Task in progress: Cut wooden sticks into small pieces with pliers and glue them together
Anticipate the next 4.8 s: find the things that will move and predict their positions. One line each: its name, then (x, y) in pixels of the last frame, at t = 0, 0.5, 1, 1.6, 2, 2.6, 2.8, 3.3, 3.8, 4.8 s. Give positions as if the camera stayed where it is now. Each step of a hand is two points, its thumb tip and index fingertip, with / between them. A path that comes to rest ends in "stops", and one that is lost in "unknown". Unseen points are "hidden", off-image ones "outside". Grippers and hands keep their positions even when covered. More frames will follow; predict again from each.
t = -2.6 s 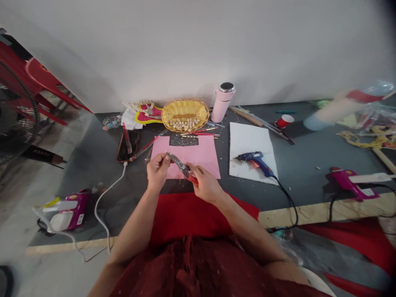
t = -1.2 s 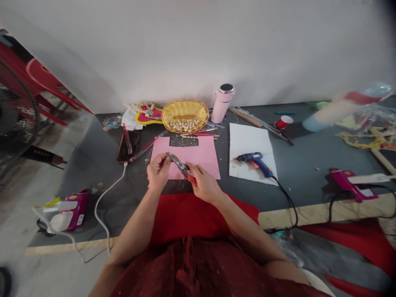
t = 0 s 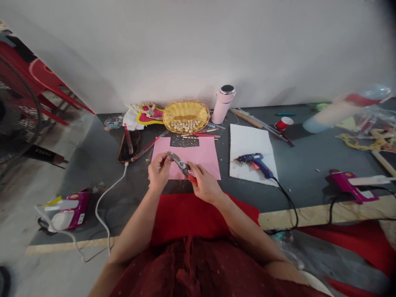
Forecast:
red-handled cutting pliers: (184, 167) (186, 170) (195, 163) (203, 156) (202, 156) (203, 155) (201, 154) (201, 152) (203, 155) (212, 148)
small wooden piece: (169, 154) (169, 155) (170, 155) hidden hidden hidden (180, 160) (182, 163) (181, 163) (178, 163)
left hand: (171, 157)/(173, 157) (170, 157)/(173, 159) (170, 156)/(171, 157) (186, 165)/(186, 165) (176, 162)/(180, 159) (177, 160)/(180, 157) (179, 161)/(183, 157) (183, 164)/(186, 160) (193, 163)/(197, 163) (178, 164)/(175, 163)
right hand: (193, 181)/(188, 163) (193, 182)/(186, 165) (198, 174)/(196, 158) (206, 168)/(208, 155) (205, 168)/(207, 156) (211, 162)/(206, 156) (208, 163)/(204, 157) (199, 165)/(196, 162) (207, 164)/(202, 161) (205, 163)/(207, 163)

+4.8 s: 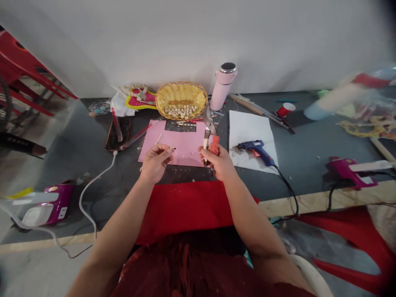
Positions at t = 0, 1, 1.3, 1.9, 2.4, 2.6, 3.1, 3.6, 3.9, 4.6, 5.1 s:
red-handled cutting pliers: (210, 132) (177, 155) (176, 156) (177, 157) (180, 155) (183, 152) (213, 135) (185, 151) (175, 156) (175, 156) (173, 158)
small wooden piece: (173, 149) (154, 145) (153, 145) (154, 145) (156, 143) (156, 144) (160, 144) (156, 144) stops
left hand: (172, 151)/(168, 150) (158, 146)/(155, 145) (158, 146)/(155, 145) (158, 145)/(156, 146) (158, 144)/(156, 145) (159, 145)/(156, 145) (161, 146)/(158, 145) (160, 145)/(156, 143) (159, 145)/(153, 140) stops
right hand: (202, 149)/(205, 150) (191, 168)/(181, 161) (187, 170)/(179, 162) (187, 172)/(180, 165) (188, 169)/(182, 161) (189, 166)/(184, 158) (205, 152)/(204, 144) (191, 166)/(184, 154) (188, 171)/(180, 162) (186, 171)/(179, 162) (185, 176)/(178, 153)

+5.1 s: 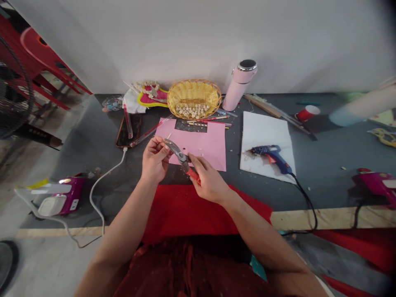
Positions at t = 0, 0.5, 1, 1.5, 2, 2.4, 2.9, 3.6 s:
red-handled cutting pliers: (183, 159) (184, 160) (200, 149) (201, 148) (186, 156) (185, 156) (184, 157) (185, 159)
right hand: (194, 178)/(188, 154) (197, 178)/(188, 155) (202, 166)/(202, 150) (201, 168)/(198, 156) (200, 172)/(190, 162) (199, 172)/(188, 161) (197, 173)/(190, 158) (198, 178)/(190, 155)

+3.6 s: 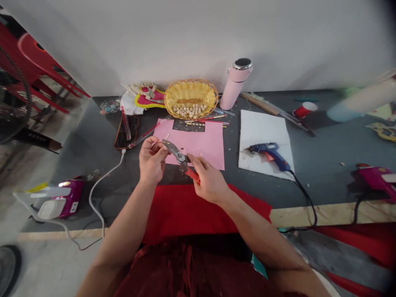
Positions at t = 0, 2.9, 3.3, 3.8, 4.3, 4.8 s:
red-handled cutting pliers: (183, 159) (227, 137) stops
long thin wooden stick: (166, 137) (160, 152) (160, 149) (160, 146) (177, 147) (177, 146)
left hand: (169, 147)/(159, 141) (165, 144)/(163, 145) (163, 142)/(162, 144) (166, 139)/(165, 140) (190, 141)/(194, 140) (192, 143)/(194, 141)
right hand: (197, 178)/(187, 155) (216, 149)/(223, 144) (214, 151)/(219, 147) unknown

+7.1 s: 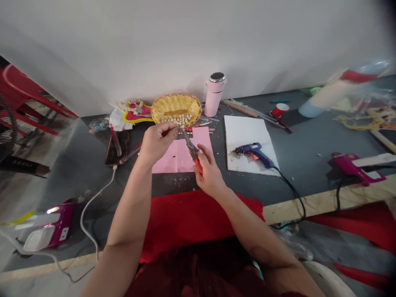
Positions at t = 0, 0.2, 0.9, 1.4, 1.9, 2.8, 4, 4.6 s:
long thin wooden stick: (158, 139) (159, 139) (162, 144) (157, 145) stops
left hand: (177, 130)/(179, 134) (178, 130)/(180, 135) (181, 134)/(186, 136) (178, 137)/(179, 146) (179, 138)/(183, 142) (181, 141)/(182, 142) (177, 138)/(176, 145) (176, 140)/(176, 149)
right hand: (197, 167)/(191, 155) (197, 167)/(191, 155) (198, 167)/(197, 150) (194, 169)/(193, 150) (194, 168)/(193, 153) (192, 169)/(191, 153) stops

